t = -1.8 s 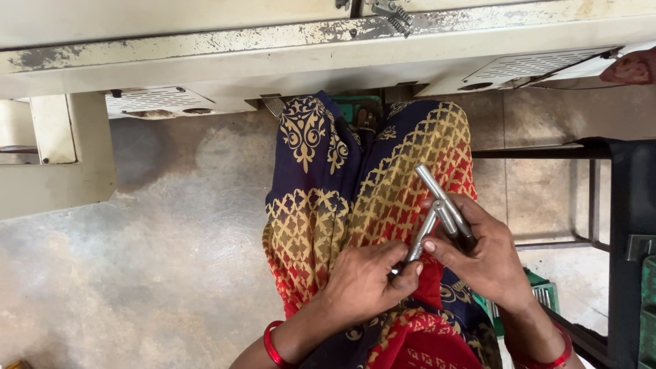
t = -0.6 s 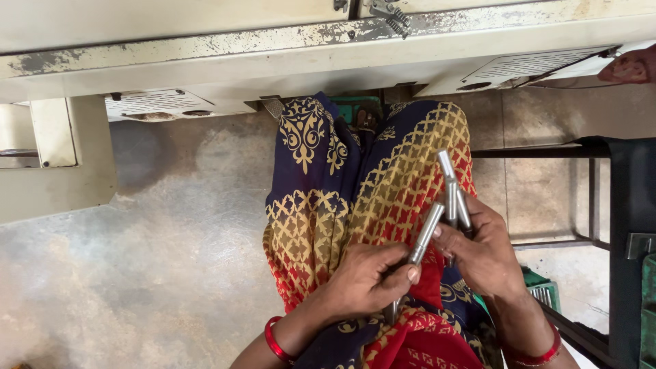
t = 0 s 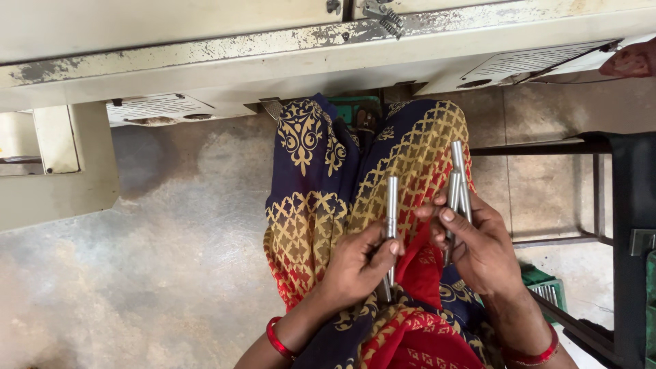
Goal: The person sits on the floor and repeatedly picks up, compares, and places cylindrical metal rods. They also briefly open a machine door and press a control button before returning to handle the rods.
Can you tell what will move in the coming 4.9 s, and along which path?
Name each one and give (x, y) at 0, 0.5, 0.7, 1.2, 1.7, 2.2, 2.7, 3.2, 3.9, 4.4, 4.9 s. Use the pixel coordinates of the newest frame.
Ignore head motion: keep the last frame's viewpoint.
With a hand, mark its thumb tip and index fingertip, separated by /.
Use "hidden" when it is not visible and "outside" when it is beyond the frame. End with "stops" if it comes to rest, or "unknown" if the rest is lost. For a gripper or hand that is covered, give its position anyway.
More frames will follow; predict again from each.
machined steel rod: (392, 220) (389, 210) (389, 206) (401, 199) (570, 228) hidden hidden hidden hidden hidden hidden
bunch of machined steel rods: (458, 195) (434, 204) (430, 207) (413, 207) (578, 238) hidden hidden hidden hidden hidden hidden
small square metal gauge plate: (385, 291) (389, 272) (388, 270) (414, 279) (441, 289) (348, 214) (318, 202) (502, 256) (629, 257) stops
left hand: (395, 246)/(391, 255) (402, 234)/(399, 231) (402, 234)/(396, 233) (402, 237)/(388, 223) (442, 255)/(447, 238) (348, 181)/(352, 179) (316, 179)/(317, 177) (465, 243)/(485, 216) (388, 223)/(392, 210) (388, 219)/(393, 211) (379, 214)/(383, 205)
right hand: (449, 210)/(438, 203) (428, 217)/(414, 194) (420, 225)/(413, 192) (402, 219)/(395, 197) (564, 232)/(554, 222) outside outside (533, 279)/(528, 256) (587, 252)/(615, 250) (566, 253)/(573, 246) (647, 271)/outside

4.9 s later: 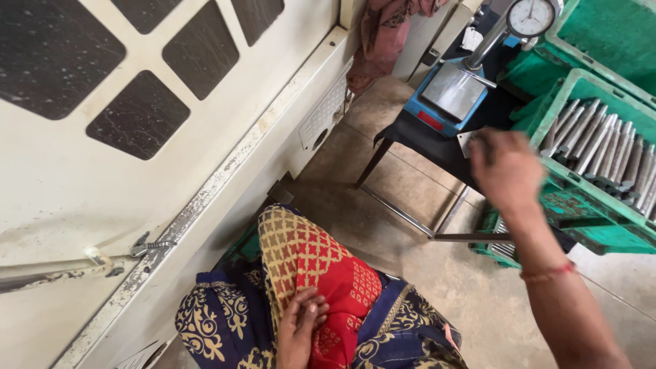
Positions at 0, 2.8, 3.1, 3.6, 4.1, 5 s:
cream sliding machine door with windows: (40, 325) (40, 325) outside outside outside outside
cream sliding machine door with windows: (128, 108) (128, 108) (128, 108) (174, 61) (258, 29) hidden
dull steel rod blank: hidden hidden (211, 181) (225, 114) (204, 178) (177, 261)
left hand: (314, 302)/(316, 288) (173, 321)/(203, 320) outside outside outside outside

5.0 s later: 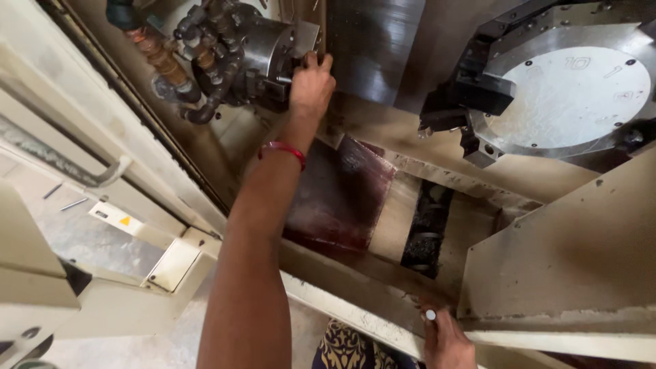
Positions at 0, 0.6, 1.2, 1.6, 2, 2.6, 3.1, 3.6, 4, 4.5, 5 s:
dull steel rod blank: (430, 317) (351, 115) (325, 59) (322, 64) (319, 68) (315, 75) (315, 75) (315, 75) hidden hidden hidden
dull steel rod blank: (286, 80) (298, 246) (294, 237) (294, 243) (294, 239) (285, 235) (308, 247) (486, 312) outside (635, 367) outside
machined steel rod: (331, 183) (300, 237) (294, 219) (292, 222) (290, 216) (285, 216) (318, 241) outside outside (633, 258) outside
left hand: (321, 84)/(319, 83) (293, 248)/(304, 228) (294, 238)/(299, 218) (293, 243)/(297, 222) (291, 240)/(295, 217) (286, 235)/(288, 216) (321, 241)/(319, 231) outside outside (620, 230)/(625, 244) outside/(534, 350)
right hand: (430, 316)/(431, 307) (371, 116)/(391, 108) (320, 49)/(344, 45) (318, 69)/(309, 79) (319, 62)/(326, 57) (310, 65)/(340, 54) (352, 294)/(361, 254) outside outside/(639, 367) (624, 366)/(635, 362) outside

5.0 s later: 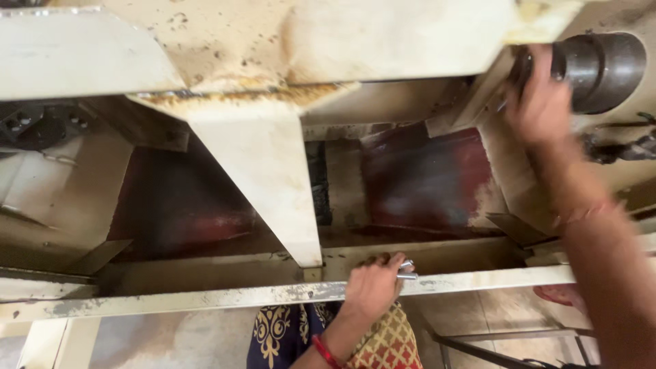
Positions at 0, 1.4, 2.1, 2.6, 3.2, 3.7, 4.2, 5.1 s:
cream sliding machine door with windows: outside outside hidden hidden hidden hidden (647, 256) (573, 217)
machined steel rod: (406, 276) (405, 275) (410, 275) (413, 286) (408, 284) (409, 280) (402, 271) (371, 340)
machined steel rod: (406, 264) (396, 253) (399, 249) (397, 258) (394, 255) (394, 252) (389, 281) outside
left hand: (395, 275)/(396, 255) (401, 273)/(393, 262) (402, 278)/(395, 263) (407, 285)/(399, 273) (401, 286)/(394, 273) (400, 282)/(392, 271) (395, 274)/(390, 256) (386, 318)/(379, 311)
right hand: (518, 86)/(548, 49) (569, 107)/(555, 89) (460, 78)/(463, 68) (437, 69)/(444, 63) (438, 53)/(446, 50) (437, 65)/(445, 64) outside (518, 259)/(530, 231)

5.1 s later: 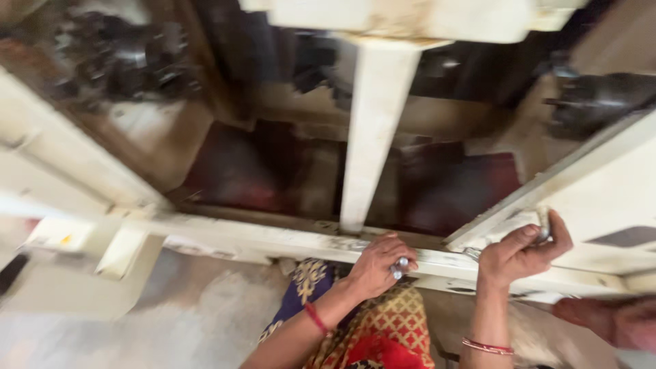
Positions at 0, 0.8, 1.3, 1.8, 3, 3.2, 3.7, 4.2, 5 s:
cream sliding machine door with windows: (56, 154) (56, 154) (55, 167) (75, 179) (313, 193) (335, 219) stops
cream sliding machine door with windows: (589, 210) (443, 238) (467, 239) (469, 211) (494, 209) (467, 199) (416, 192) stops
machined steel rod: (397, 273) outside (58, 144) (139, 190) (340, 256) (340, 244) (375, 339) outside outside
machined steel rod: (403, 263) outside hidden hidden (351, 244) (350, 234) (380, 340) outside outside
left hand: (414, 261)/(410, 254) outside (68, 138)/(75, 135) (148, 177)/(155, 180) (404, 267)/(396, 258) (391, 245)/(382, 237) (385, 328)/(391, 322) outside outside
right hand: (537, 229)/(552, 219) (444, 219)/(470, 209) (455, 232)/(486, 222) (423, 215)/(445, 200) (421, 245)/(449, 232) (396, 239)/(429, 225) (381, 357)/(371, 346) outside outside

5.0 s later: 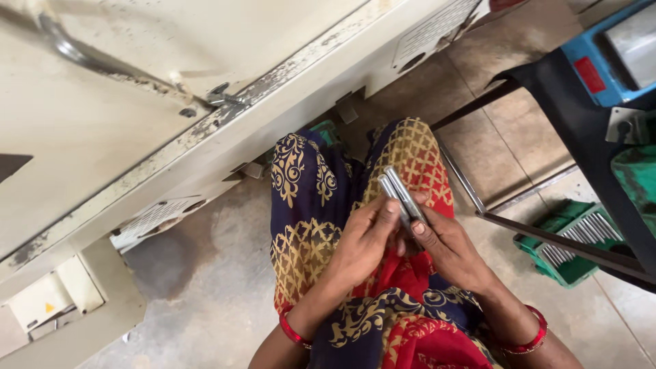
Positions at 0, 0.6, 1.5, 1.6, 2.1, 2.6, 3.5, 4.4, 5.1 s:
machined steel rod: (394, 200) (366, 203) (324, 218) (321, 219) (321, 222) (320, 220) (318, 215) (319, 210) (381, 200)
machined steel rod: (404, 195) (381, 201) outside outside outside (636, 52) hidden (634, 70) (385, 184)
left hand: (398, 205)/(421, 200) (377, 206)/(395, 199) (316, 209)/(329, 198) (314, 209)/(326, 199) (315, 210)/(326, 202) (314, 209)/(323, 201) (312, 203)/(321, 197) (315, 198)/(325, 193) (373, 175)/(387, 169)
right hand: (417, 224)/(395, 216) (396, 228)/(392, 214) (644, 62)/(655, 56) (642, 65)/(652, 61) (619, 67)/(629, 65) (620, 63)/(635, 61) (629, 67)/(650, 66) (647, 62)/outside (394, 201)/(395, 187)

